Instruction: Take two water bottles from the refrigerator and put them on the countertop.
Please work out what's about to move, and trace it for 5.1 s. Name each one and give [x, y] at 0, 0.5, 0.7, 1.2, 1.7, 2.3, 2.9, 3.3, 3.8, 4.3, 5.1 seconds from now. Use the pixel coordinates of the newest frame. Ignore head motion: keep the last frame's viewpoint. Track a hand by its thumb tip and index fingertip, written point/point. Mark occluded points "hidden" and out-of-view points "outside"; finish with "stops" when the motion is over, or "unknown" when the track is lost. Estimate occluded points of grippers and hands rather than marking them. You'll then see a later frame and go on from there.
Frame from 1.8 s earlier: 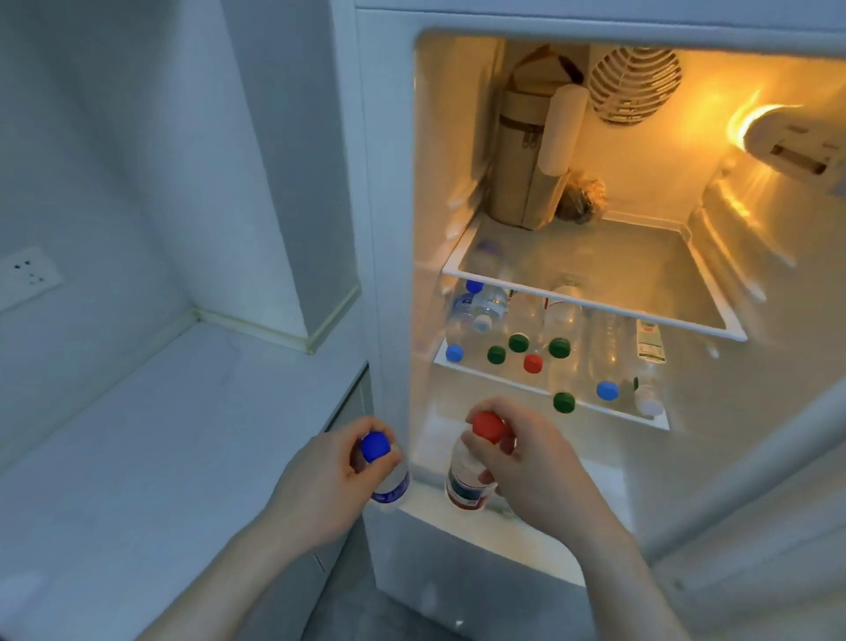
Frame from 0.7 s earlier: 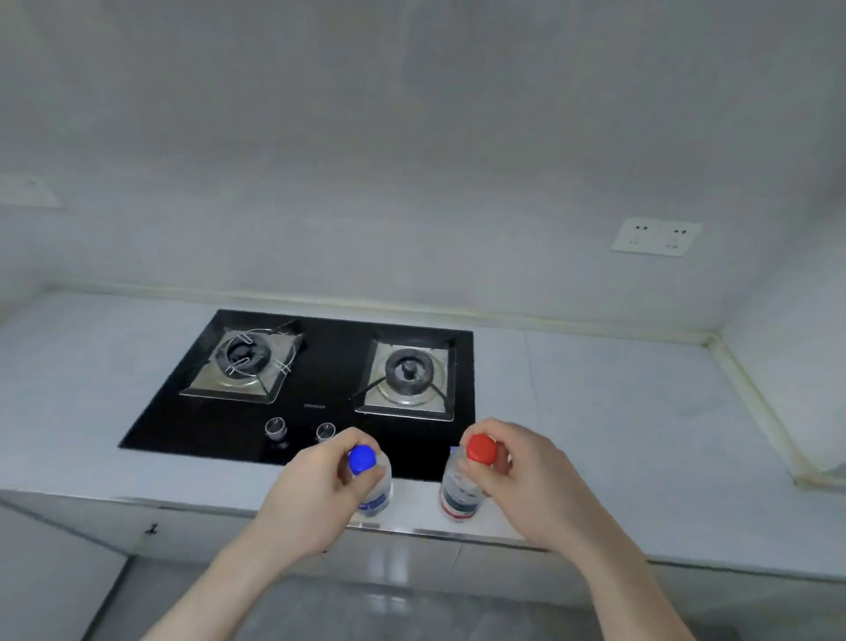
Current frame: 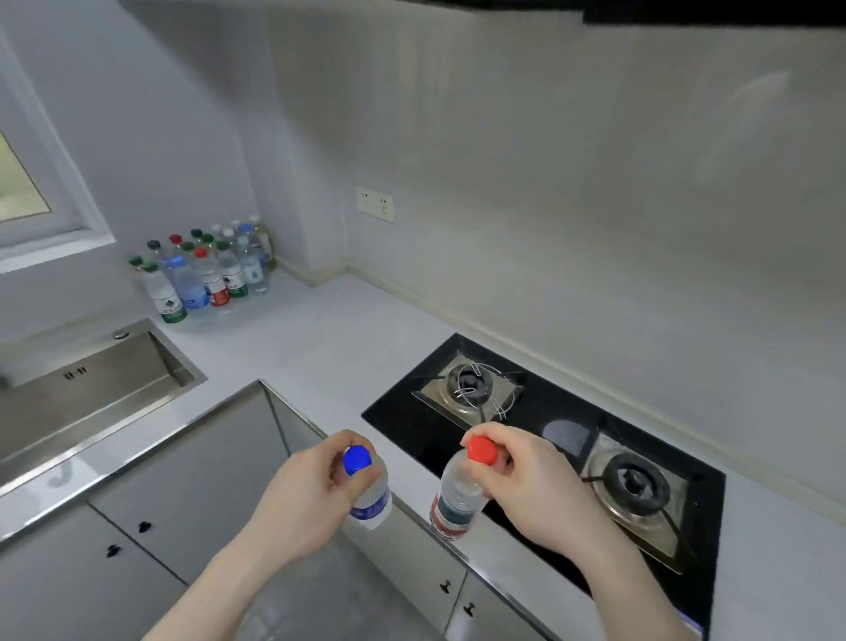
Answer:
small water bottle with dark blue cap and blue label: [366, 492] [223, 426] [214, 400] [214, 321] [198, 297] [183, 294] [178, 296] [179, 298] [176, 299] hidden hidden
water bottle with red cap and red-edged label: [460, 493] [317, 421] [306, 397] [298, 316] [282, 283] [268, 260] stops
left hand: [379, 472]/[376, 469] [231, 404]/[230, 402] [219, 379]/[218, 377] [213, 307]/[211, 306] [199, 283]/[196, 283] [184, 286]/[180, 286] [179, 290]/[177, 289] [178, 291]/[177, 290] [173, 289]/[173, 289] [189, 269]/[189, 264] [313, 297]/[329, 287]
right hand: [474, 465]/[473, 451] [317, 385]/[320, 376] [297, 359]/[300, 351] [287, 292]/[288, 286] [273, 257]/[273, 253] [262, 242]/[263, 239] [257, 236]/[259, 235] [259, 234]/[262, 232] [258, 237]/[267, 228] [247, 260]/[247, 250] [324, 307]/[343, 292]

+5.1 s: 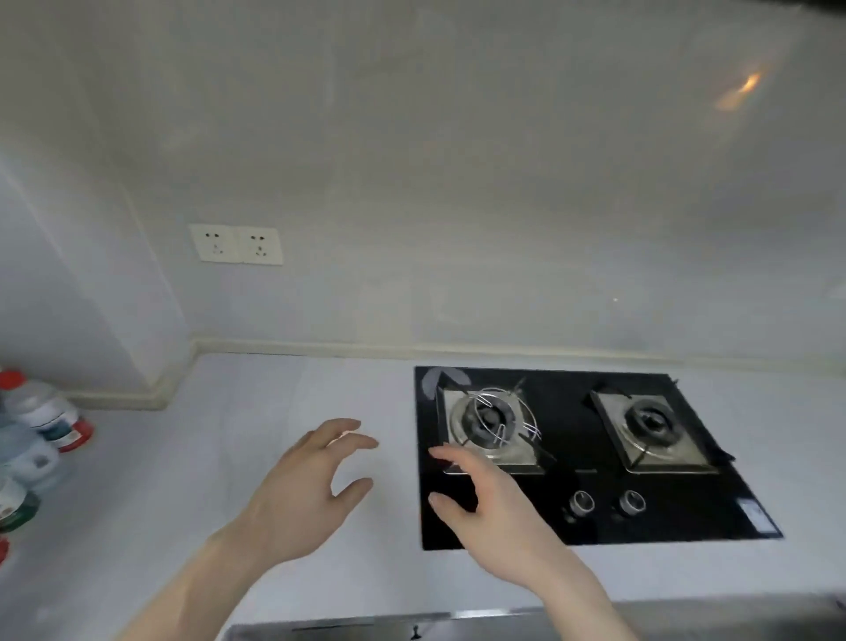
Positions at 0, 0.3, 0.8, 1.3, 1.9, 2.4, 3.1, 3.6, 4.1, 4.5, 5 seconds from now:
left hand: [376, 479]/[384, 444] [589, 582]/[602, 535] outside outside outside outside outside outside outside outside outside
right hand: [441, 493]/[438, 445] [683, 629]/[677, 560] outside outside unknown

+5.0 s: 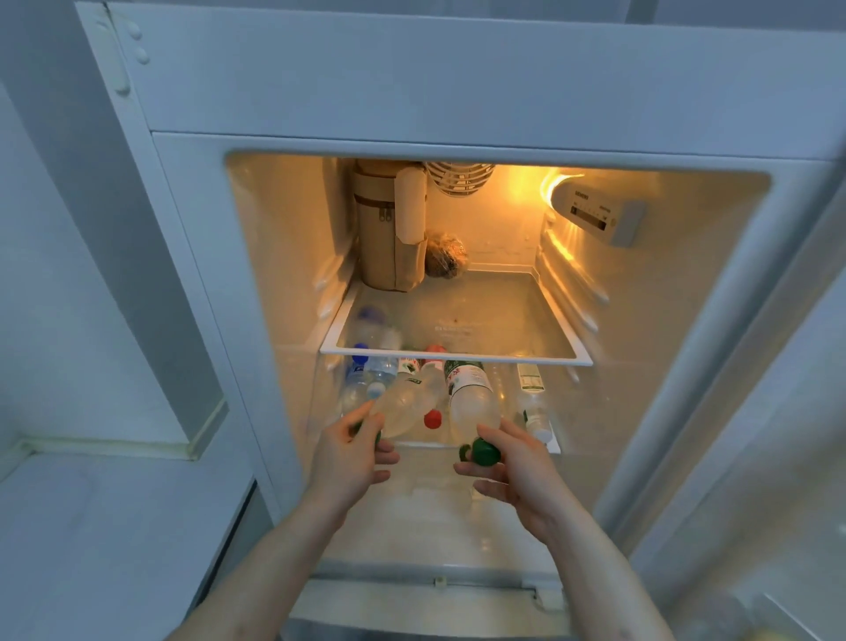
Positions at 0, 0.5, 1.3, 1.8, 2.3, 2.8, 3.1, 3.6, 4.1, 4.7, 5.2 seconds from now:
clear unlabeled water bottle with green cap: [400, 406] [367, 596] outside hidden hidden hidden hidden hidden hidden hidden hidden
water bottle with green cap and green-white label: [472, 403] [429, 542] outside hidden hidden hidden hidden hidden hidden hidden hidden
left hand: [375, 411]/[383, 409] [338, 549]/[340, 561] outside unknown
right hand: [478, 428]/[472, 421] [476, 544]/[463, 523] outside unknown

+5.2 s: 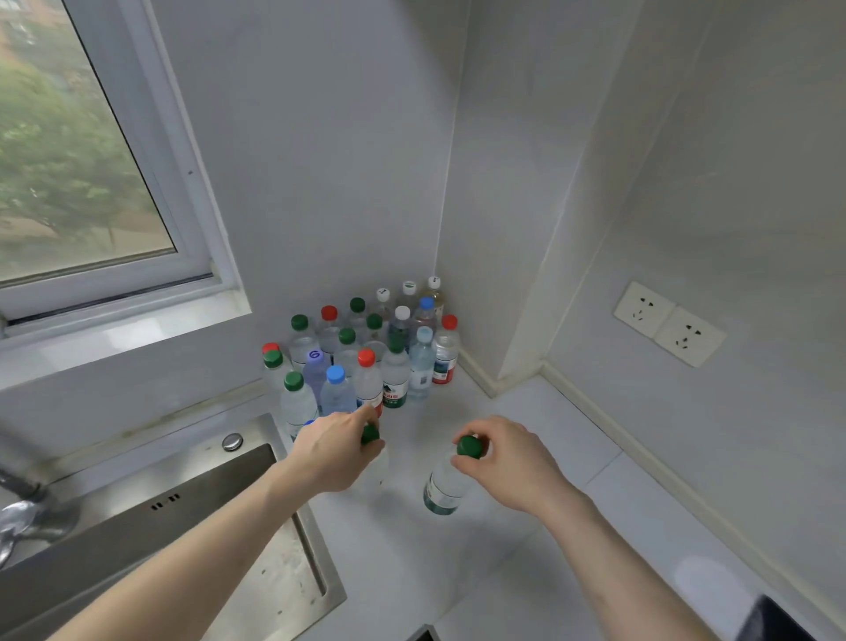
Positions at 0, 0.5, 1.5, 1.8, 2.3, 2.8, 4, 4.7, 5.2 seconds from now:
clear unlabeled water bottle with green cap: [375, 459] [353, 438] [346, 434] [345, 429] [345, 429] [345, 429] hidden hidden hidden
water bottle with green cap and green-white label: [451, 478] [422, 453] [378, 417] [376, 416] [376, 416] [376, 416] hidden hidden hidden
left hand: [385, 433]/[373, 423] [363, 410]/[352, 403] [350, 401]/[350, 392] [351, 404]/[348, 383] [372, 436]/[381, 415] outside unknown
right hand: [455, 454]/[457, 443] [421, 428]/[422, 419] [377, 395]/[374, 375] [383, 406]/[385, 366] [446, 468]/[448, 426] outside unknown

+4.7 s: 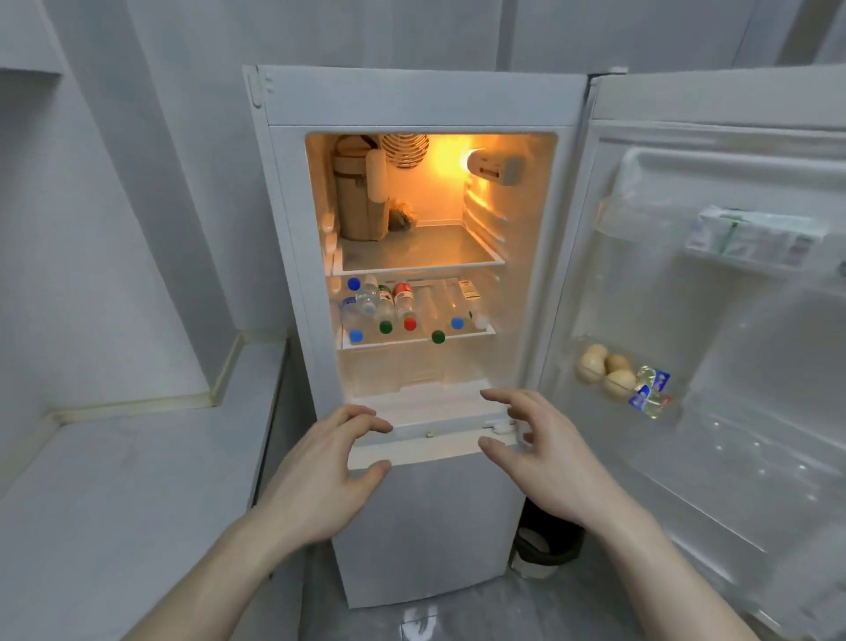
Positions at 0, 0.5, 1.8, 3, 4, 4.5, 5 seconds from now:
clear ribbed water bottle with green cap: [431, 315] [431, 315] [430, 308] [411, 301] [410, 334] [393, 407] [303, 584]
clear unlabeled water bottle with light blue cap: [451, 305] [451, 305] [449, 302] [463, 290] [464, 314] [436, 386] [347, 517]
left hand: [390, 454]/[393, 424] [435, 373]/[435, 356] [444, 331]/[439, 327] [410, 308]/[408, 299] [411, 320]/[408, 317] [384, 389]/[380, 389] [280, 572]/[269, 578]
right hand: [484, 434]/[482, 389] [484, 354]/[483, 325] [454, 335]/[452, 316] [463, 294]/[462, 290] [453, 302]/[456, 298] [421, 372]/[420, 366] [327, 509]/[317, 504]

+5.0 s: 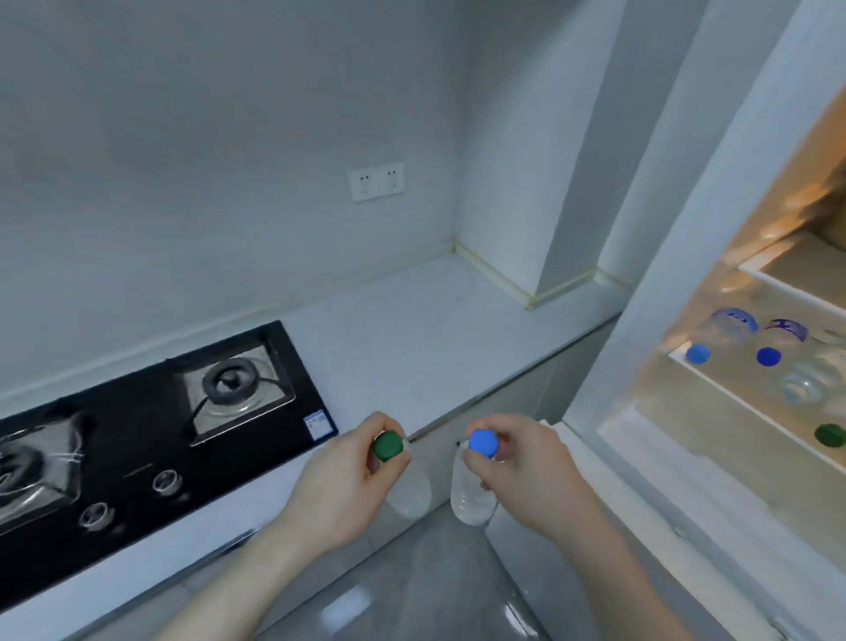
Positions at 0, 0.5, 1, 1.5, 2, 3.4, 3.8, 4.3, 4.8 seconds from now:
clear ribbed water bottle with green cap: [403, 480] outside outside outside outside outside outside outside outside
clear unlabeled water bottle with light blue cap: [473, 482] [68, 551] outside outside outside outside outside outside outside
left hand: [402, 453]/[394, 447] outside outside outside outside outside outside outside outside
right hand: [470, 458]/[467, 445] [79, 519]/[57, 508] outside outside outside outside outside outside outside

